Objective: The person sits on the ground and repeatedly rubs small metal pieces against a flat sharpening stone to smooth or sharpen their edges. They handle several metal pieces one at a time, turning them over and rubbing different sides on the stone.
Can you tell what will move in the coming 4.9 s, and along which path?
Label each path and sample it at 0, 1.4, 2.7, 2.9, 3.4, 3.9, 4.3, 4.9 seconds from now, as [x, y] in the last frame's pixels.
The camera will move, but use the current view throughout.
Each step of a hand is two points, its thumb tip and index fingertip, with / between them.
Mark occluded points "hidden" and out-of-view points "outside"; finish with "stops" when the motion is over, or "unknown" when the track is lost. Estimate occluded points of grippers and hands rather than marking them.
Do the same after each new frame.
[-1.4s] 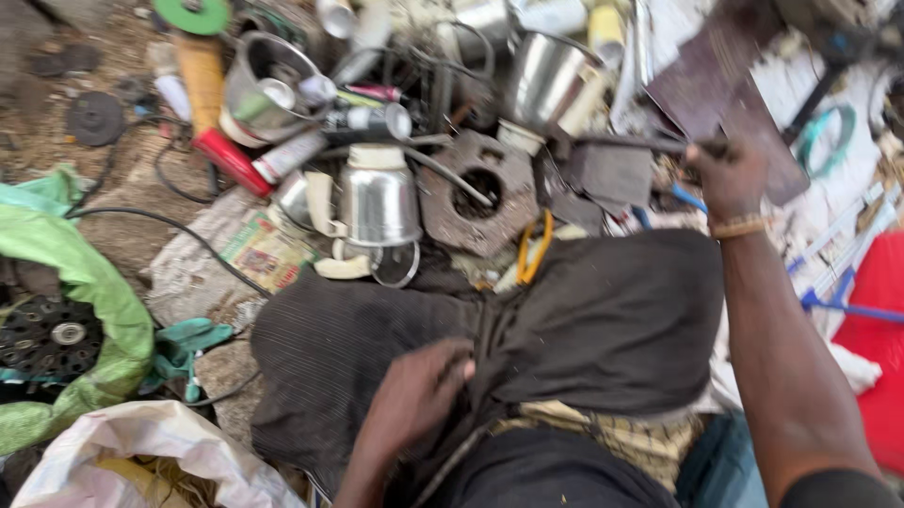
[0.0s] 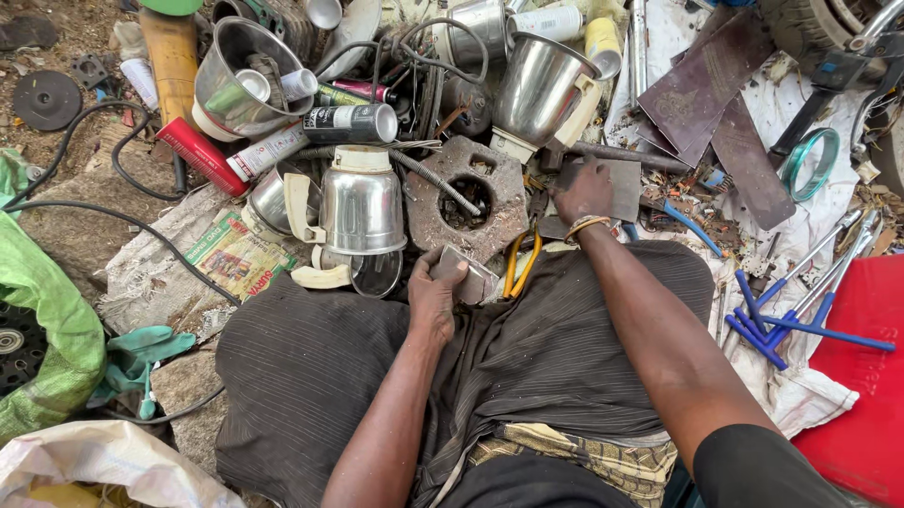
stack of flat grey metal plates: [605, 188] [599, 192] [492, 265] [480, 242] [443, 239] [443, 285] hidden hidden
small flat metal pieces: [463, 272] [460, 271] [444, 256] [430, 250] [405, 262] [456, 324] hidden hidden
small dark metal piece: hidden hidden hidden hidden hidden [197, 277] [197, 249] [306, 235]
left hand: [463, 262]/[445, 247] [460, 257]/[440, 242] [454, 259]/[416, 226] [435, 258]/[409, 247] [421, 267]/[396, 264] [194, 279]/[202, 264] [158, 252]/[183, 234] [276, 232]/[292, 224]
right hand: [549, 183]/[592, 150] [600, 195]/[647, 177] [525, 253]/[507, 240] [485, 279]/[487, 245] [448, 276]/[461, 240] [449, 274]/[446, 260] outside [654, 251]/[653, 242]

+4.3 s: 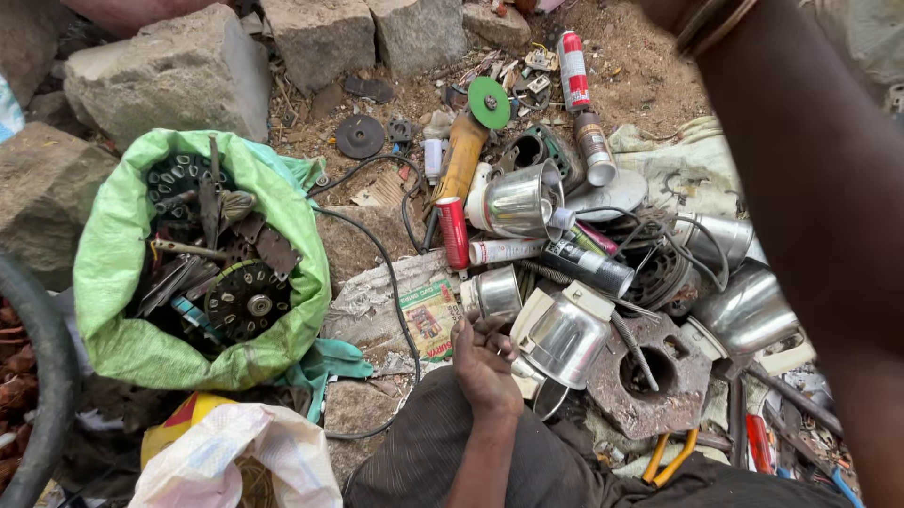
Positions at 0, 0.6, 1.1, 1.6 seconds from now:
small dark metal piece: [487, 330] [567, 360] [607, 394] [611, 381]
left hand: [463, 320]/[477, 311] [549, 347]/[558, 344] [606, 384]/[606, 378] [608, 366]/[607, 364]
right hand: [581, 34]/[563, 20] outside [831, 449]/[837, 445] outside

